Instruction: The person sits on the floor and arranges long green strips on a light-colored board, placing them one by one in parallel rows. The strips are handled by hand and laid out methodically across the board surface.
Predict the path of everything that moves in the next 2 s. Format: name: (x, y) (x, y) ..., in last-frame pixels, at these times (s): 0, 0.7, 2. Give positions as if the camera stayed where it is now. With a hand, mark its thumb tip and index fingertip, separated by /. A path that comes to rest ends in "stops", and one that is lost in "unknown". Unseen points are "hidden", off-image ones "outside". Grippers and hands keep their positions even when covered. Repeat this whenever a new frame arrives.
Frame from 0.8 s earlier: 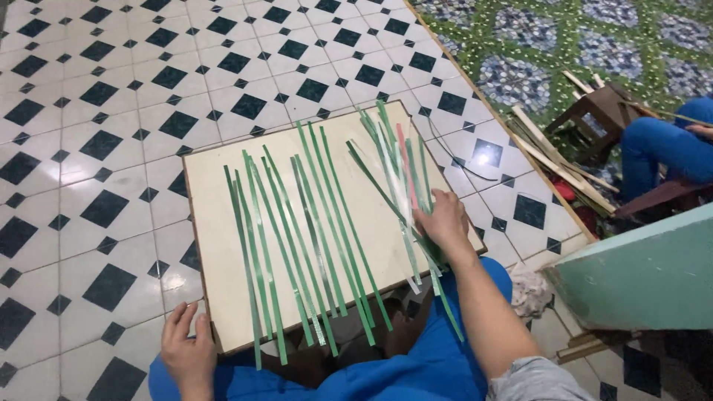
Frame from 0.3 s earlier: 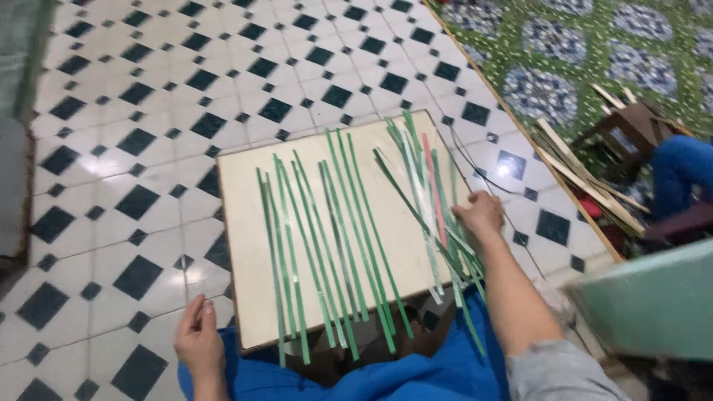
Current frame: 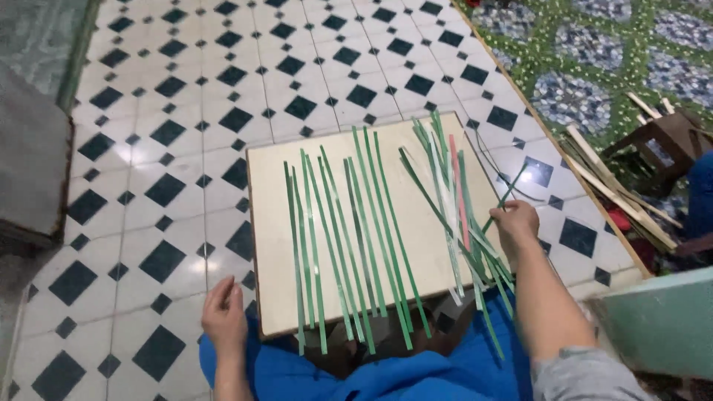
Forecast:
long green strip: (504, 199) (514, 195) (440, 239)
left hand: (237, 287)/(232, 275) (376, 278)/(382, 260) (399, 329)/(419, 289)
right hand: (494, 208)/(505, 205) (512, 207)/(515, 201) (460, 246)/(452, 240)

